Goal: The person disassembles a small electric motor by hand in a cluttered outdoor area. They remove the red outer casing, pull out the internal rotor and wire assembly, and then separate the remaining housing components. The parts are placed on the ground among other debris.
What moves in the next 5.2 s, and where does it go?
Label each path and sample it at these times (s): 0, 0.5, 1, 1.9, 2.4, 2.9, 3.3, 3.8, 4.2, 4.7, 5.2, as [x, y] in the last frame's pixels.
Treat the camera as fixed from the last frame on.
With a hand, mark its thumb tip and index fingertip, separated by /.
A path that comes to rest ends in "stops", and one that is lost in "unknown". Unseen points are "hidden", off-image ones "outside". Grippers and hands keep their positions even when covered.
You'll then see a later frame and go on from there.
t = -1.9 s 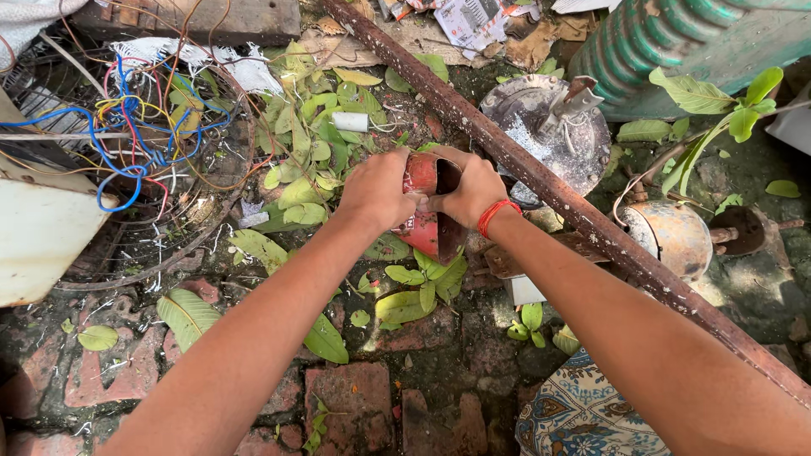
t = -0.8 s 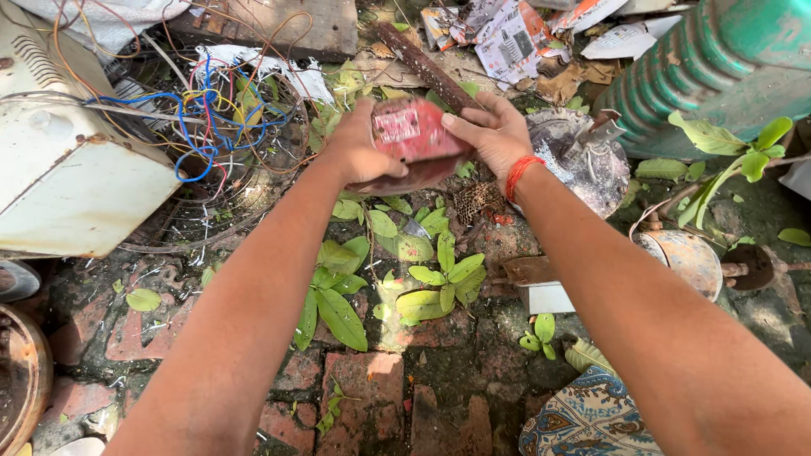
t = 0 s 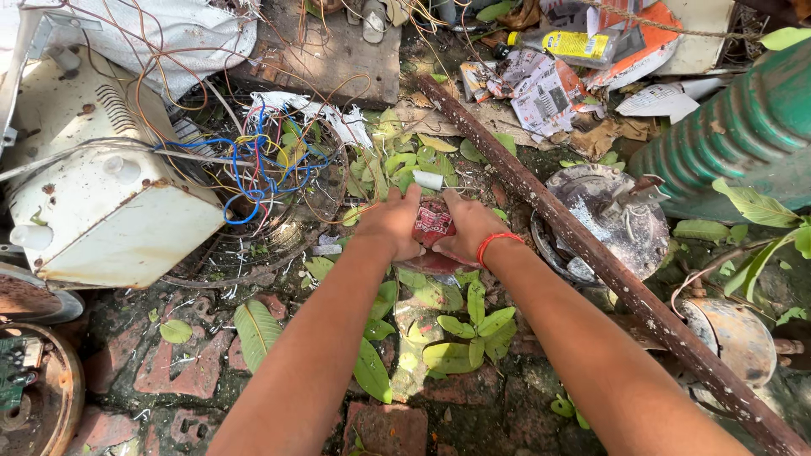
red metal motor casing: [433, 232] [428, 233] [435, 230] [435, 210] [437, 208] [440, 209] [445, 214] [455, 212] [445, 204] [443, 200] [452, 203]
left hand: [417, 258]/[411, 189] [412, 256]/[412, 195] [420, 265]/[413, 189] [408, 242]/[432, 176] [403, 228]/[446, 171] [396, 220]/[447, 172] [414, 208]/[459, 177] [419, 206]/[463, 173] [422, 232]/[425, 163] [427, 230]/[424, 163] [430, 247]/[442, 171]
right hand: [438, 251]/[449, 203] [430, 248]/[446, 198] [442, 258]/[461, 213] [452, 236]/[459, 185] [452, 232]/[469, 199] [453, 228]/[476, 210] [461, 241]/[478, 211] [473, 241]/[482, 207] [447, 247]/[471, 201] [444, 225]/[465, 203] [450, 223]/[482, 214]

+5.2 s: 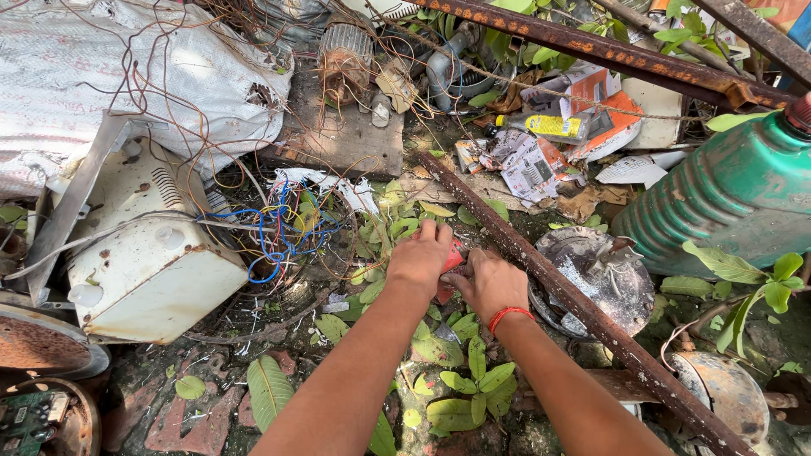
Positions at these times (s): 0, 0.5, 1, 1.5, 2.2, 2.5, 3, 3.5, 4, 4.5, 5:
red metal motor casing: [449, 261] [458, 251] [446, 261] [449, 258] [440, 253] [440, 259] [440, 274] [435, 286] [443, 275] [444, 268] [455, 251]
left hand: [431, 301]/[439, 233] [441, 271]/[442, 221] [428, 286]/[421, 228] [435, 289]/[432, 226] [429, 271]/[417, 227] [420, 276]/[418, 231] [453, 241]/[435, 235] [462, 235]/[438, 252] [444, 218]/[432, 253] [445, 208]/[436, 248] [471, 250]/[424, 215]
right hand: [447, 279]/[476, 271] [457, 270]/[473, 272] [450, 282]/[467, 265] [449, 273]/[466, 277] [442, 267]/[457, 269] [455, 268]/[468, 246] [449, 268]/[450, 249] [443, 285]/[446, 258] [438, 299]/[447, 258] [443, 288]/[450, 252] [463, 268]/[469, 250]

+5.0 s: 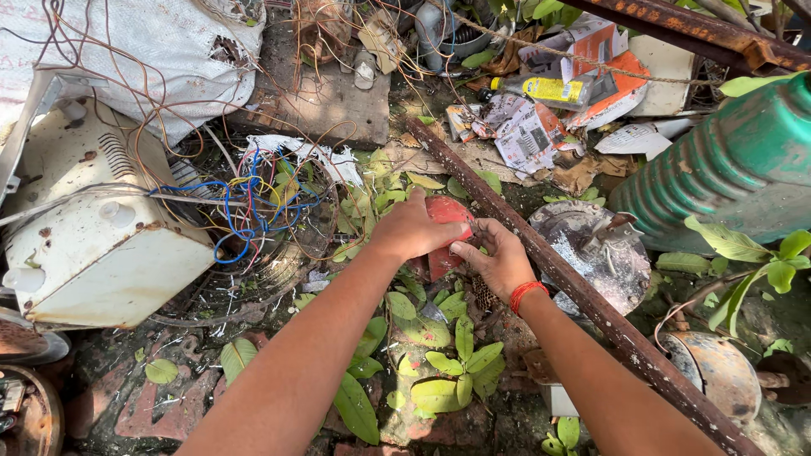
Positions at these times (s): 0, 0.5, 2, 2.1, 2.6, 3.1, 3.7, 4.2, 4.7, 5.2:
red metal motor casing: [445, 232] [450, 209] hidden hidden hidden outside outside stops
left hand: [463, 230]/[413, 190] [453, 228]/[431, 163] [375, 164]/[318, 33] [363, 184]/[317, 40] outside [35, 165]/outside [331, 151]/[302, 57] [367, 169]/[353, 115] [364, 162]/[346, 153] [370, 167]/[341, 166]
right hand: [454, 249]/[461, 229] [451, 219]/[467, 204] [465, 167]/[477, 137] [489, 189]/[469, 152] [467, 198]/[466, 187] [472, 217]/[468, 204] [504, 206]/[497, 194] [599, 181]/[597, 181] [581, 210]/[567, 205] [525, 244]/[530, 223]

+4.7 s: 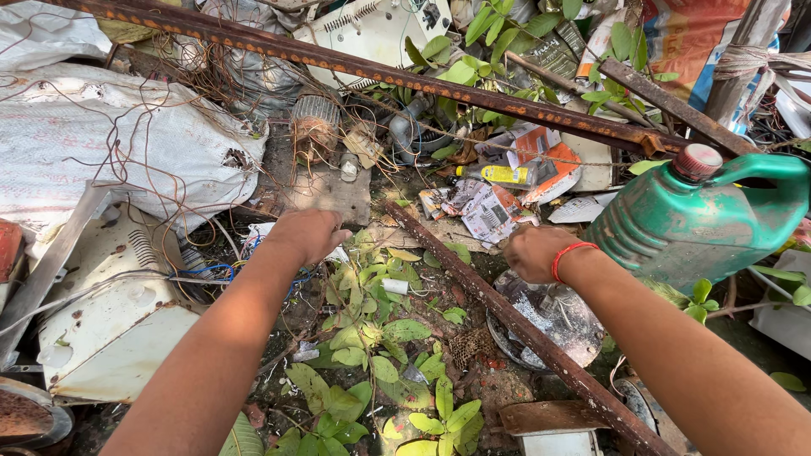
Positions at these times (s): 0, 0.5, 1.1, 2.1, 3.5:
rusty paint-speckled metal pipe: [525, 332] [525, 332] [480, 344] [460, 313] [509, 268]
left hand: [348, 236]/[333, 230] [352, 240]/[329, 241] [309, 235]/[285, 233] [309, 292]/[315, 290] [293, 190]/[265, 206]
right hand: [528, 266]/[518, 263] [488, 298]/[492, 280] [458, 309]/[473, 291] [469, 301]/[480, 253] [495, 285]/[526, 295]

